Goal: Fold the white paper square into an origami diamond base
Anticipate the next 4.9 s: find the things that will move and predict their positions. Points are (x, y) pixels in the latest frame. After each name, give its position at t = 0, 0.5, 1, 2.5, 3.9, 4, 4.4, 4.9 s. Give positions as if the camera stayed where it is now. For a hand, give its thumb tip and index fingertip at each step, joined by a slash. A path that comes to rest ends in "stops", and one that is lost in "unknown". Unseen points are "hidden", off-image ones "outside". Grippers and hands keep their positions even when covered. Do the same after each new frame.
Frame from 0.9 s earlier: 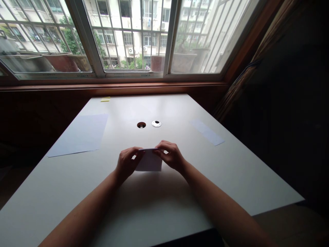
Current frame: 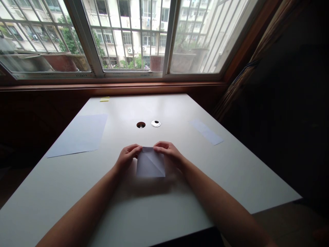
folded white paper square: (151, 163) (153, 155) (149, 156) (147, 159) (150, 158) stops
left hand: (142, 147)/(142, 154) (147, 151)/(146, 155) (142, 148)/(141, 145) (141, 165)/(147, 155) (145, 162)/(147, 150) (144, 163)/(147, 150) (148, 164)/(154, 153) (149, 154)/(152, 142)
right hand: (155, 148)/(155, 151) (158, 142)/(159, 147) (156, 147)/(158, 150) (155, 174)/(145, 165) (161, 169)/(153, 161) (163, 173)/(153, 165) (164, 178)/(154, 170) (164, 177)/(154, 169)

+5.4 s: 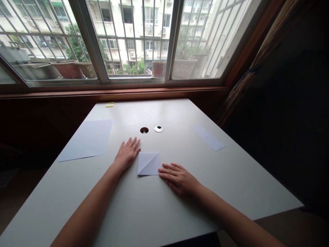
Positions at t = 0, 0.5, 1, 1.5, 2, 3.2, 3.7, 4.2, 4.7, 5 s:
folded white paper square: (149, 164) (148, 164) (149, 158) (148, 149) (147, 157) (149, 142) (151, 141) (151, 146) (152, 142) (152, 142)
left hand: (140, 150)/(141, 140) (136, 154)/(144, 147) (133, 155)/(143, 149) (145, 153)/(145, 146) (144, 152)/(146, 152) (145, 152)/(145, 153) (145, 150)/(145, 152) (148, 154)/(146, 160) (147, 151)/(147, 155) (150, 154)/(148, 158)
right hand: (168, 183)/(159, 175) (162, 182)/(155, 165) (159, 155)/(151, 152) (156, 148)/(156, 154) (151, 159)/(151, 160) (157, 148)/(159, 153) (154, 154)/(153, 156) (153, 155)/(154, 158) (155, 151)/(154, 156) (153, 154)/(153, 156)

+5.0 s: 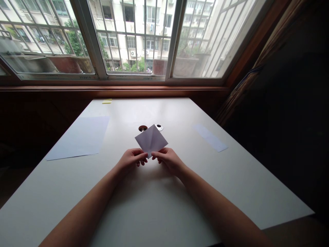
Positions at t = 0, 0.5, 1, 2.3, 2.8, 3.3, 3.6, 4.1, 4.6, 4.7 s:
folded white paper square: (151, 140) (153, 140) (152, 140) (159, 167) (155, 166) (149, 171) (148, 172) (150, 174) (155, 175) (155, 176)
left hand: (149, 154)/(147, 158) (150, 156)/(147, 160) (149, 156)/(144, 160) (148, 161)/(145, 163) (146, 155)/(144, 157) (145, 153)/(142, 158) (144, 153)/(142, 156) (146, 154)/(144, 158) (149, 160)/(147, 162) (149, 161)/(146, 162)
right hand: (153, 153)/(152, 156) (151, 156)/(152, 159) (154, 154)/(156, 155) (157, 160)/(155, 149) (158, 153)/(159, 154) (156, 160)/(158, 160) (157, 161)/(158, 161) (155, 158)/(155, 160) stops

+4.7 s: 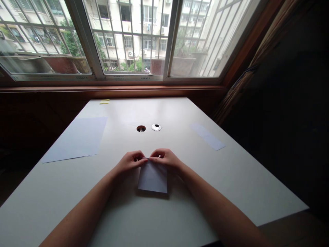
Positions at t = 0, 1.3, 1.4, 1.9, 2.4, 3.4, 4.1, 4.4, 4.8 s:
folded white paper square: (153, 177) (147, 160) (148, 156) (145, 161) (149, 169) (148, 157) (146, 152) (146, 151) (150, 143)
left hand: (147, 162)/(144, 163) (143, 154)/(142, 157) (143, 155)/(142, 159) (139, 150)/(139, 153) (142, 154)/(141, 158) (144, 157)/(145, 158) (139, 149)/(138, 153) (136, 147)/(136, 149) (128, 142)/(130, 142)
right hand: (151, 159)/(150, 160) (154, 152)/(156, 154) (156, 150)/(158, 152) (153, 158)/(157, 162) (155, 154)/(155, 158) (154, 157)/(155, 157) (158, 152)/(158, 156) (159, 151)/(158, 156) (164, 146)/(162, 151)

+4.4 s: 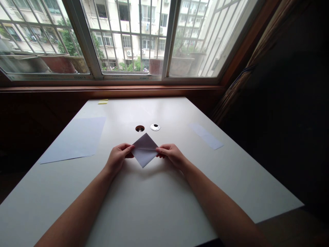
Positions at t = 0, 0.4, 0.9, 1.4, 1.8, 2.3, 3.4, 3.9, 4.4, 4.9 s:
folded white paper square: (144, 150) (148, 142) (142, 143) (144, 154) (137, 161) (138, 164) (143, 154) (145, 160) stops
left hand: (135, 146)/(134, 148) (126, 140)/(128, 141) (136, 148)/(135, 143) (135, 148)/(136, 141) (134, 147)/(134, 141) (137, 150)/(137, 145) (135, 149)/(138, 143) (138, 158)/(147, 152) (143, 159)/(146, 149) (142, 162)/(145, 150)
right hand: (157, 149)/(157, 154) (162, 144)/(160, 150) (154, 152)/(151, 151) (155, 150)/(153, 141) (153, 156)/(152, 161) (151, 159)/(148, 148) (150, 164)/(149, 163) (150, 162)/(147, 153) stops

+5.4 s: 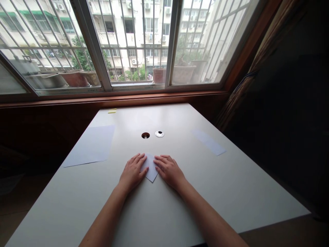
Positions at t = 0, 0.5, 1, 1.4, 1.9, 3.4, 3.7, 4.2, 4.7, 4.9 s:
folded white paper square: (151, 168) (149, 168) (149, 167) (149, 167) (149, 168) (150, 172) (151, 172) (149, 173) (149, 170) (152, 160)
left hand: (147, 168)/(147, 157) (145, 160)/(145, 154) (145, 160)/(145, 153) (145, 159)/(145, 154) (147, 163)/(145, 153) (146, 161)/(145, 151) (147, 159)/(147, 154) (147, 157)/(146, 161) (141, 152)/(146, 154) (146, 156)/(147, 159)
right hand: (157, 168)/(153, 162) (155, 164)/(151, 160) (150, 161)/(149, 154) (152, 164)/(151, 154) (151, 165)/(151, 155) (153, 168)/(151, 157) (152, 163)/(153, 163) (152, 164)/(155, 165) (153, 162)/(157, 164) (156, 154)/(158, 158)

